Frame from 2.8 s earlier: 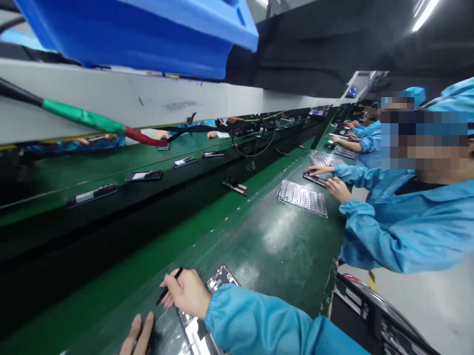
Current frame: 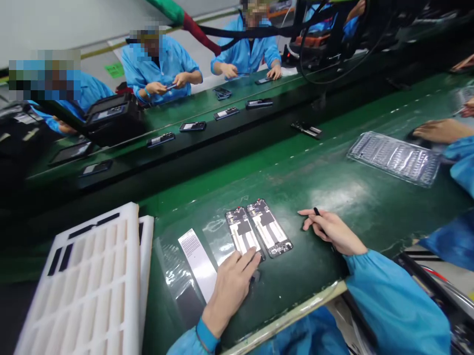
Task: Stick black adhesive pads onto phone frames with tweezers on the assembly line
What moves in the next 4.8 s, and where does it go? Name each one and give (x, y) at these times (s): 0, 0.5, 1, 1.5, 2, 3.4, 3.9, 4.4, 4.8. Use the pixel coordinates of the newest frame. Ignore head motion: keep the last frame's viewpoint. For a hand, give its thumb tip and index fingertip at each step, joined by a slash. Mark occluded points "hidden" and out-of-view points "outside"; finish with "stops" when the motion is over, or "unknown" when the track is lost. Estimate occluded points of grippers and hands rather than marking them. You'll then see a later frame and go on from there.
black tweezers: (320, 219) (310, 211) (260, 227) (208, 243) (205, 244) (246, 205) (244, 206) (292, 189) hidden
small black plastic parts: hidden (254, 260) (236, 290) (201, 281) (203, 279) (203, 266) (218, 267) (232, 269) (225, 253)
left hand: (245, 268)/(259, 256) (241, 274)/(260, 257) (228, 290)/(227, 263) (190, 289)/(194, 261) (189, 291)/(197, 261) (202, 263)/(215, 265) unknown

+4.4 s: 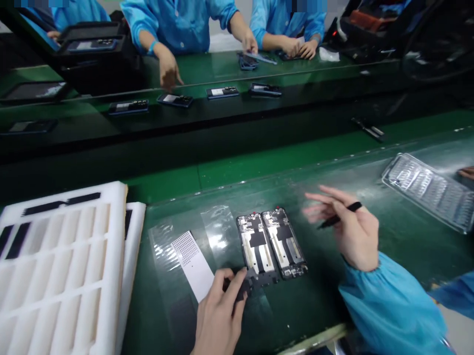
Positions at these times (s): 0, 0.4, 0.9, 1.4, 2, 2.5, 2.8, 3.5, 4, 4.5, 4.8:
black tweezers: (341, 214) hidden hidden hidden (217, 276) (210, 292) (214, 289) (213, 289) (256, 314) (253, 320) (253, 320)
small black plastic parts: (238, 286) (232, 266) hidden hidden outside outside outside outside (163, 349) outside outside
black and silver phone frame: (256, 248) (256, 248) (237, 177) (229, 164) (259, 162) stops
left hand: (232, 293)/(244, 273) (230, 276)/(230, 257) unknown
right hand: (332, 205)/(317, 193) (267, 290)/(264, 265) (227, 197)/(236, 185) (224, 171)/(230, 169) (208, 271)/(213, 270) (203, 289)/(208, 291) (207, 286)/(210, 286) (206, 290)/(205, 286) (255, 305)/(240, 287) (250, 314)/(240, 287) (251, 313)/(240, 289)

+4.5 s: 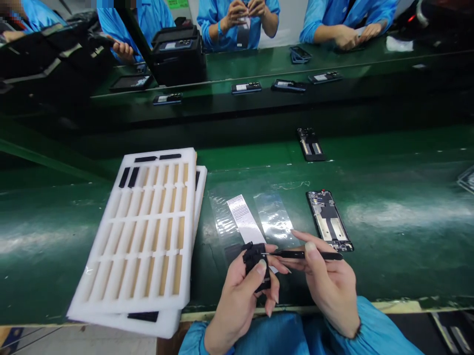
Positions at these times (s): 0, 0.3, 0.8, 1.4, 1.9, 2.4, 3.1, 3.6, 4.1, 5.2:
black tweezers: (305, 254) (306, 253) (305, 245) (286, 176) (284, 181) (291, 175) (325, 211) (345, 233) (263, 204) (259, 210)
small black plastic parts: (256, 264) (259, 262) (258, 250) (265, 200) (265, 198) (246, 187) (273, 214) (279, 230) (231, 229) (244, 240)
left hand: (264, 262)/(273, 250) (266, 260)/(276, 250) (264, 241)/(273, 240) (245, 208)/(257, 189) (246, 205)/(260, 186) (254, 186)/(254, 183) (282, 215)/(288, 208) (286, 229)/(294, 222) (218, 240)/(233, 221) (225, 244)/(242, 222)
right hand: (305, 248)/(292, 234) (306, 247)/(293, 234) (300, 241)/(287, 229) (287, 166)/(281, 175) (283, 176)/(277, 181) (292, 169)/(282, 174) (325, 204)/(307, 200) (343, 227)/(324, 220) (260, 198)/(255, 205) (257, 209)/(253, 213)

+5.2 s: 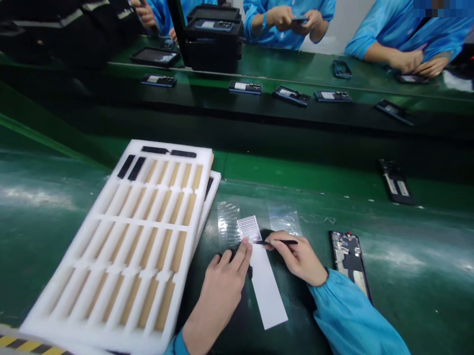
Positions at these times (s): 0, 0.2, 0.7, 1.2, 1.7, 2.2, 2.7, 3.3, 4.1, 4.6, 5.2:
black tweezers: (276, 243) (273, 235) (290, 238) (379, 240) (376, 237) (376, 241) (424, 277) hidden hidden hidden hidden
small black plastic parts: (249, 270) (251, 270) (248, 266) (266, 255) (308, 281) (307, 286) hidden hidden hidden hidden hidden
white sheet of black adhesive pads: (262, 273) (262, 273) (262, 272) (255, 258) stops
black and silver phone frame: (350, 264) (350, 264) (350, 264) (350, 264) (350, 264) (350, 264) (350, 264) (360, 264) (347, 257) (402, 166) outside
left hand: (226, 270)/(249, 247) (229, 270)/(248, 247) (228, 267)/(248, 247) (276, 261)/(270, 254) (304, 289)/(313, 269) (292, 290)/(311, 271) (333, 301)/(364, 295) (334, 299)/(365, 296) (258, 262)/(264, 243) unknown
right hand: (273, 241)/(267, 243) (270, 235)/(263, 238) (291, 234)/(277, 235) (384, 234)/(359, 229) (380, 232)/(355, 229) (376, 237)/(354, 235) (436, 258)/(411, 245) (395, 327)/(369, 294) (359, 256)/(355, 258) (370, 200)/(365, 199) outside

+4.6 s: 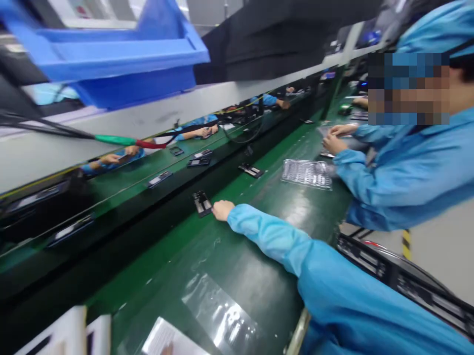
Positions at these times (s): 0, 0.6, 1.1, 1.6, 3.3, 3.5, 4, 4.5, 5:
black and silver phone frame: (201, 202) (232, 182) stops
black and silver phone frame: hidden (433, 343) (441, 349) outside (219, 274) (214, 268) (208, 265) stops
black and silver phone frame: hidden (431, 316) (433, 318) (433, 319) (404, 329) (261, 271) (227, 242) stops
black and silver phone frame: hidden (443, 299) (443, 299) (443, 299) (443, 299) (443, 299) (443, 299) (428, 293) (426, 306)
right hand: (211, 224)/(215, 222) outside/(450, 346) outside/(441, 331) (451, 338)/(457, 321) (422, 324)/(410, 322) (267, 269)/(268, 270) (303, 240)/(307, 249) (431, 307)/(430, 294) (424, 311)/(424, 295)

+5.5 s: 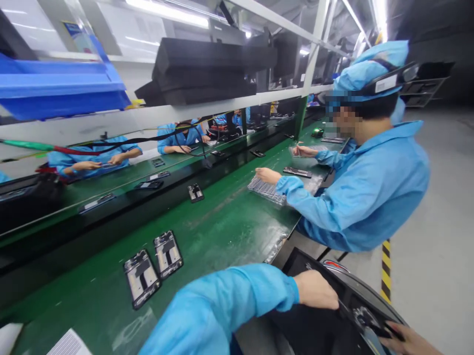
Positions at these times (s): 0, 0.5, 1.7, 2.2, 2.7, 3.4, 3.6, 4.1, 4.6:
black tweezers: hidden hidden (85, 354) outside outside outside outside (140, 280) (130, 261)
small black plastic parts: hidden hidden outside outside outside outside outside outside (108, 300)
black and silver phone frame: (332, 287) outside (95, 343) stops
black and silver phone frame: (329, 330) (261, 315) (179, 287) stops
left hand: (333, 306)/(326, 306) outside/(179, 343) outside outside outside outside outside outside (96, 328)/(119, 289)

